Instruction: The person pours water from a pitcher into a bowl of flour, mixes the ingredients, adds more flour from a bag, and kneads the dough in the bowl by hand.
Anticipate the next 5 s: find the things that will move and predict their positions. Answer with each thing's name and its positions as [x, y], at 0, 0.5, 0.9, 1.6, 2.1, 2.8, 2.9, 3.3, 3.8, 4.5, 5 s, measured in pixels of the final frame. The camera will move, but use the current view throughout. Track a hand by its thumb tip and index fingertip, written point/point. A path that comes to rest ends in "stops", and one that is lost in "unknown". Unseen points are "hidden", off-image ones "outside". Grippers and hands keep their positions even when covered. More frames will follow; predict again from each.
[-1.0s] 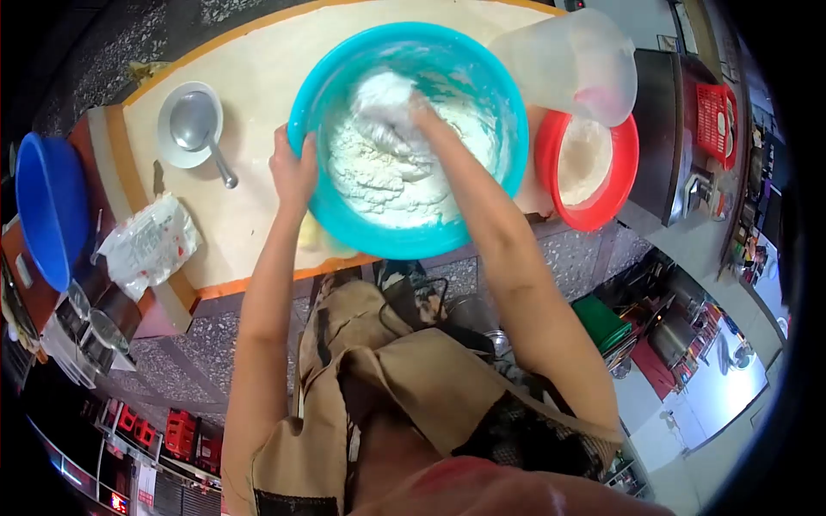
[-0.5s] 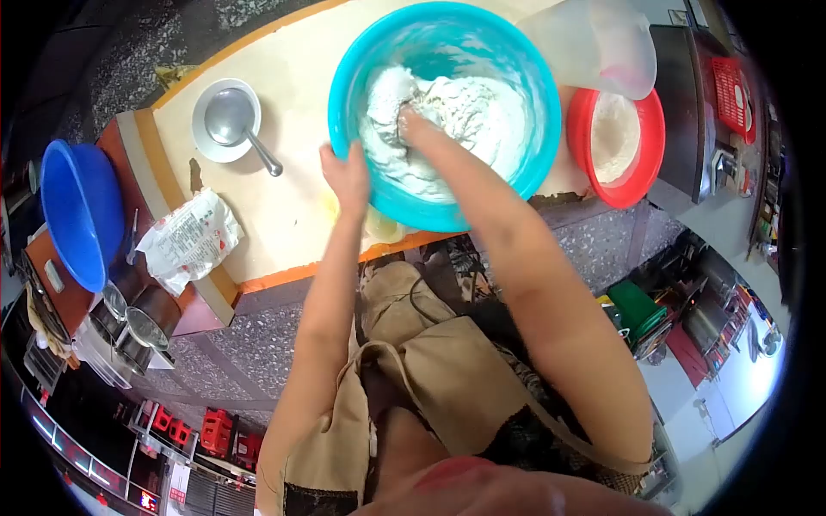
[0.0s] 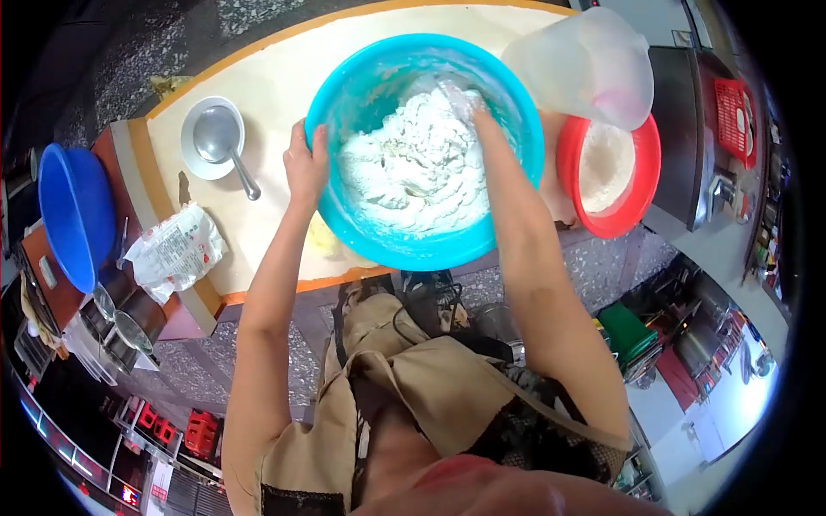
lump of white dough: [416, 161] [423, 155] [416, 156] [427, 170] [398, 169] [406, 150] [397, 160] [383, 151] [407, 155] [411, 161] [400, 156]
left hand: [322, 125]/[311, 119] [319, 127]/[310, 123] [306, 175]/[303, 163] [310, 134]/[313, 132] [316, 204]/[309, 188] [335, 88]/[334, 81] [317, 113]/[320, 103] [303, 147]/[302, 142] [328, 98]/[326, 94] [323, 111]/[320, 106] [323, 201]/[311, 187]
right hand: [437, 93]/[442, 88] [380, 172]/[387, 147] [466, 85]/[457, 92] [387, 201]/[384, 172] [408, 91]/[421, 81] [367, 178]/[365, 152] [375, 173]/[385, 138] [354, 124]/[366, 125] [385, 186]/[393, 171] [405, 205]/[395, 182] [430, 103]/[444, 85]

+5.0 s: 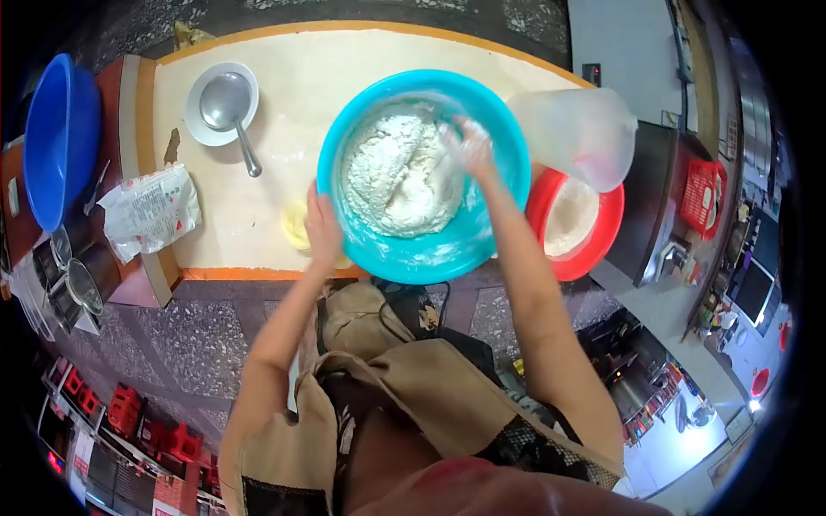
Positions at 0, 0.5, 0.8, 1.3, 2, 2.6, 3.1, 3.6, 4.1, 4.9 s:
large turquoise plastic mixing bowl: [423, 177] [422, 178] [423, 177] [422, 169] [422, 178] [429, 162] [427, 160] [430, 174] [426, 167] [432, 180]
left hand: [322, 195]/[312, 179] [334, 122]/[335, 118] [357, 99]/[360, 93] [329, 135]/[323, 123] [325, 194]/[322, 175] [347, 103]/[347, 94] [330, 139]/[323, 123] [388, 89]/[381, 80] [327, 159]/[321, 144] [360, 110]/[344, 99]
right hand: [439, 131]/[453, 118] [398, 216]/[397, 184] [401, 198]/[408, 176] [379, 144]/[386, 117] [440, 130]/[447, 123] [392, 195]/[391, 179] [400, 85]/[407, 80] [372, 200]/[380, 179] [387, 100]/[397, 94] [412, 205]/[423, 195]

